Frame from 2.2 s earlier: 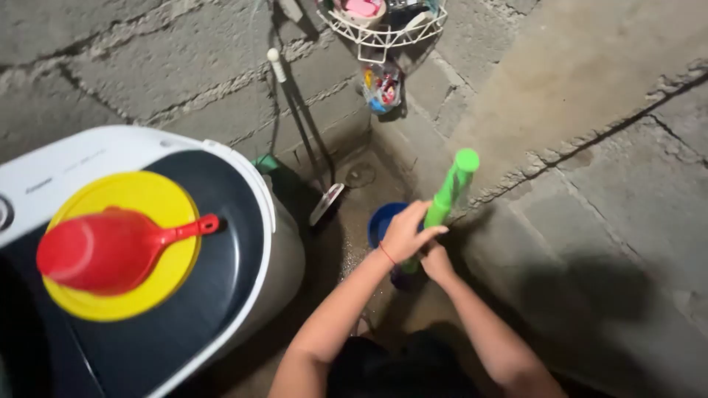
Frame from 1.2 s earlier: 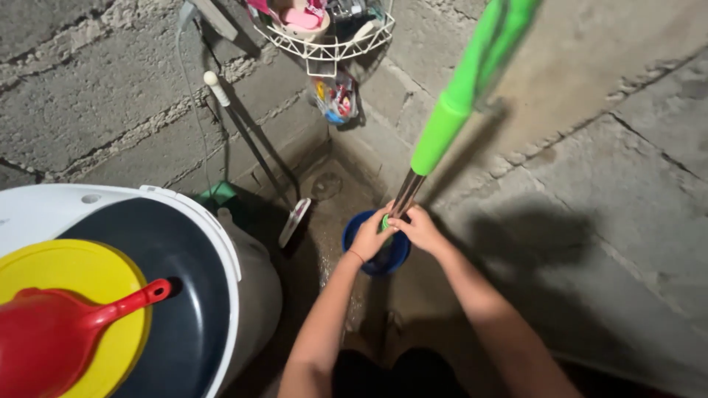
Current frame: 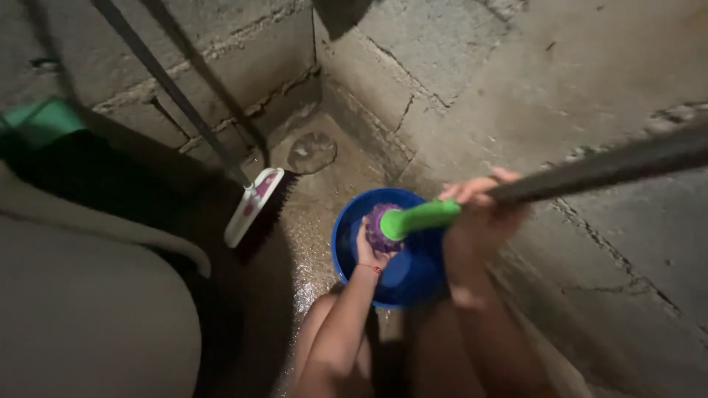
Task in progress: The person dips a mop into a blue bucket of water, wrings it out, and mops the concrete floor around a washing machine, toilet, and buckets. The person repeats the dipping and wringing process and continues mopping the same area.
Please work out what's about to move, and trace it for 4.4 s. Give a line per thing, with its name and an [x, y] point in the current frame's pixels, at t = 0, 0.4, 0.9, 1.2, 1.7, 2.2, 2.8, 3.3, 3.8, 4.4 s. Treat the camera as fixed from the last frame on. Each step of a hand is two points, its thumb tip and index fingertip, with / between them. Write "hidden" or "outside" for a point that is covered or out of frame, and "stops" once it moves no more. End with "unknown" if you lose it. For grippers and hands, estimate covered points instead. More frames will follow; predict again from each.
green-handled mop with purple head: [525, 190] [548, 237] [527, 237] [527, 204] [551, 209] [552, 212] [541, 210] [547, 209] [549, 222] [544, 195]
left hand: [362, 217]/[385, 213] [366, 217]/[389, 208] [362, 212]/[384, 217] [373, 206]/[386, 206] [373, 199]/[381, 194] [376, 194]/[396, 199] [373, 192]/[376, 191] [391, 203]/[404, 204] [377, 201]/[392, 197] [395, 209]/[405, 208]
right hand: [482, 198]/[499, 176] [556, 232]/[569, 213] [513, 241]/[533, 220] [471, 207]/[478, 191] [486, 193]/[534, 185] [477, 219]/[483, 209] [472, 193]/[484, 193] [456, 226]/[468, 210] [471, 203]/[484, 207] [466, 207]/[471, 206]

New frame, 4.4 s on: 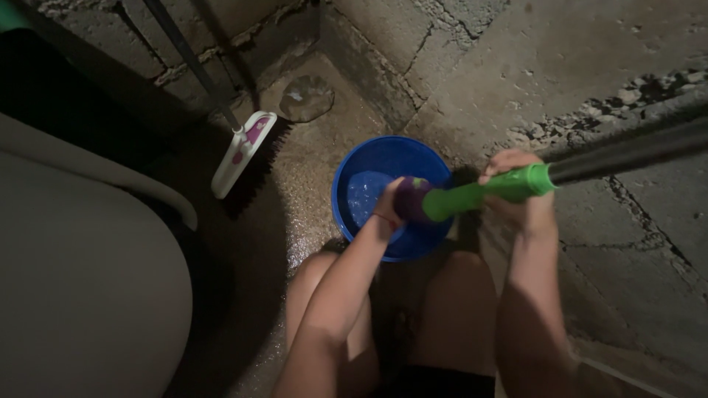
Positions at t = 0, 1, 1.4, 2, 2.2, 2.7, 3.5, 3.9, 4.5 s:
green-handled mop with purple head: [581, 168] [599, 171] [600, 170] [594, 194] [592, 202] [562, 130] outside outside outside
left hand: [407, 177]/[419, 177] [412, 182]/[423, 183] [419, 181]/[431, 185] [400, 175]/[397, 167] [401, 170]/[402, 166] [386, 146]/[376, 139] unknown
right hand: [499, 175]/[505, 175] [534, 178]/[522, 158] [499, 180]/[511, 178] [506, 173]/[514, 180] [506, 174]/[512, 183] [464, 128]/[494, 119] [431, 221]/[544, 75] unknown

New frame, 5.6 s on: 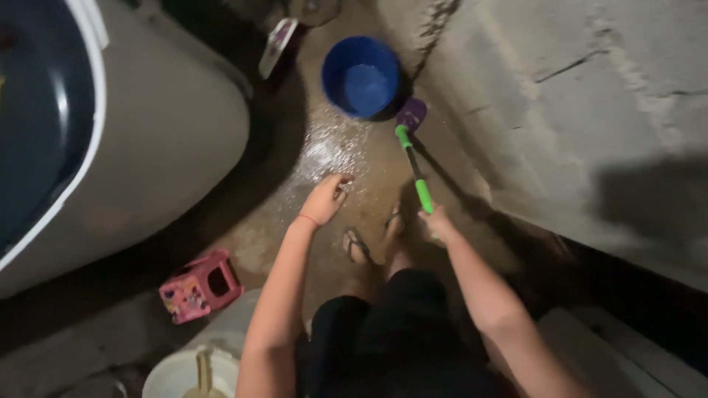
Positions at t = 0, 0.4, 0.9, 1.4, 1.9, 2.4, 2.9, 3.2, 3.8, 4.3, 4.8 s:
green-handled mop with purple head: [415, 166] [338, 218] [395, 199] [466, 193] [339, 255] [430, 218] [466, 220] [379, 265] [395, 261] [491, 238] [362, 341]
left hand: [346, 190]/[350, 176] [308, 206]/[307, 192] [325, 209]/[327, 197] [338, 217]/[339, 203] [322, 241]/[317, 221] [367, 243]/[364, 221] [385, 268]/[380, 246] [349, 298]/[339, 279] [332, 314]/[323, 295] [347, 325]/[341, 305] [347, 340]/[339, 321]
right hand: [419, 210]/[423, 201] [372, 248]/[368, 230] [443, 242]/[443, 238] [466, 239]/[471, 235] [382, 287]/[374, 270] [472, 258]/[469, 246] [481, 265]/[481, 258] [412, 299]/[408, 285] [443, 290]/[439, 280] [501, 277]/[503, 272] [407, 362]/[402, 345]

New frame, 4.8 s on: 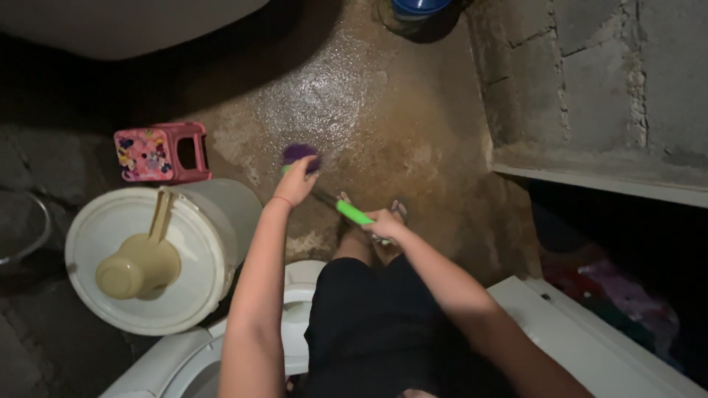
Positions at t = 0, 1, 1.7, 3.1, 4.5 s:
green-handled mop with purple head: [325, 198] [463, 175] [321, 233] [314, 256] [313, 264]
left hand: [315, 175]/[314, 155] [349, 194]/[346, 174] [306, 225]/[297, 206] [301, 248]/[289, 221] [303, 246]/[295, 224]
right hand: [363, 228]/[362, 216] [461, 222]/[464, 217] [366, 248]/[364, 241] [359, 271]/[359, 261] [352, 285]/[350, 272]

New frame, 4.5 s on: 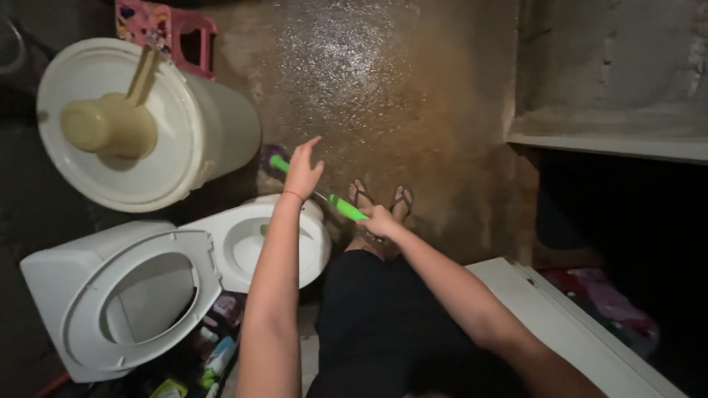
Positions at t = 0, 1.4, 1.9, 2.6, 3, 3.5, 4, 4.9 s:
green-handled mop with purple head: [321, 195] [345, 152] [414, 119] [493, 73] [357, 89] [468, 57] outside outside
left hand: [320, 163]/[317, 137] [327, 148]/[320, 125] [354, 112]/[346, 88] [390, 85]/[385, 58] [352, 85]/[346, 59] [353, 28]/outside outside outside
right hand: [358, 223]/[357, 211] [386, 187]/[384, 180] [461, 151]/[456, 149] [492, 126]/[494, 128] [406, 114]/[401, 110] [497, 103]/[501, 101] [454, 43]/[453, 48] [440, 37]/[434, 42]

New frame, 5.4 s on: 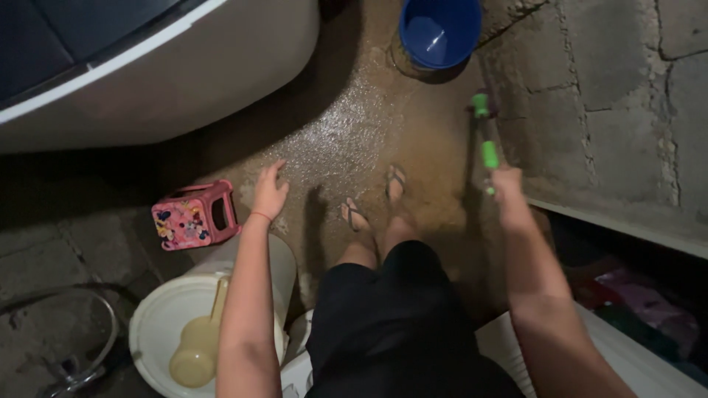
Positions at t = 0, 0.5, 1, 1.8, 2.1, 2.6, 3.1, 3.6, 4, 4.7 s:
green-handled mop with purple head: [486, 132] [333, 168] [362, 88] [346, 118] [347, 130] [435, 83] outside outside outside outside
left hand: [286, 184]/[283, 161] [285, 174]/[281, 150] [289, 147]/[282, 124] [304, 131]/[309, 106] [331, 139]/[341, 124] [436, 93]/[432, 77] outside outside outside outside
right hand: [490, 169]/[490, 168] [377, 201]/[373, 193] [406, 113]/[396, 109] [379, 157]/[379, 146] [407, 151]/[392, 140] outside [468, 45]/[490, 13] outside outside outside

